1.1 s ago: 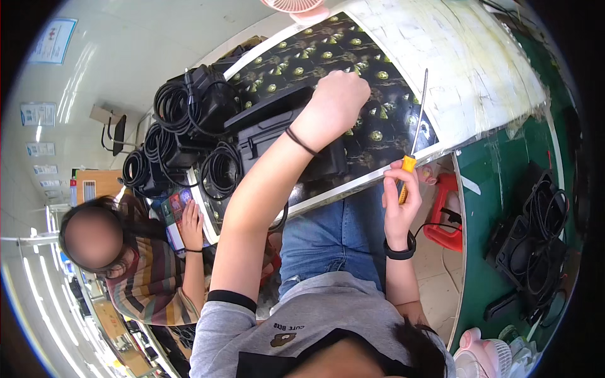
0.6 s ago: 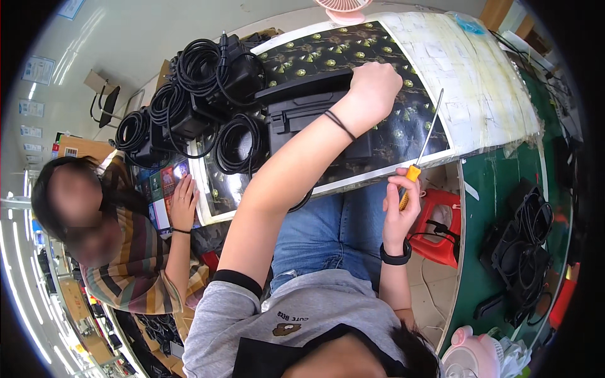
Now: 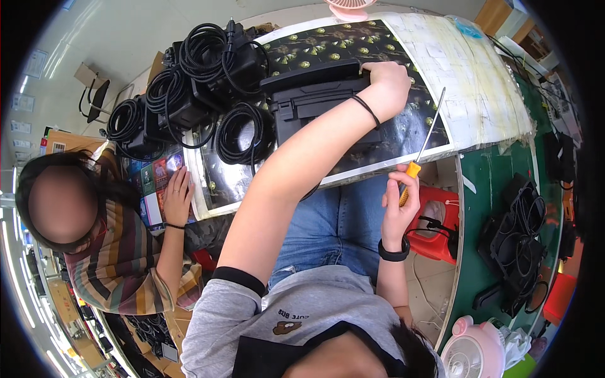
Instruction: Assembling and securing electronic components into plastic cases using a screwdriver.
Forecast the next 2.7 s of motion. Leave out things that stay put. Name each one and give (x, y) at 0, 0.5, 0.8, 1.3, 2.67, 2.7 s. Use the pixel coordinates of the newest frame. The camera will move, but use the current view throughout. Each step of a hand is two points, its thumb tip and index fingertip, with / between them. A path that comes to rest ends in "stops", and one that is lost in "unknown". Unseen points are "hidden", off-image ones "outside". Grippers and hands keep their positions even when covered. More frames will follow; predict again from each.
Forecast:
yellow-handled screwdriver: (416, 163) (424, 165) (445, 199) (453, 223) (424, 126) (425, 128)
left hand: (387, 91)/(391, 86) (384, 78)/(388, 74) (351, 116)/(343, 99) (265, 158)/(253, 138) (276, 203)/(278, 201) (279, 201)/(279, 199)
right hand: (390, 179)/(390, 174) (397, 183)/(397, 178) (413, 208)/(416, 202) (422, 234)/(424, 226) (411, 134)/(413, 119) (409, 136)/(412, 120)

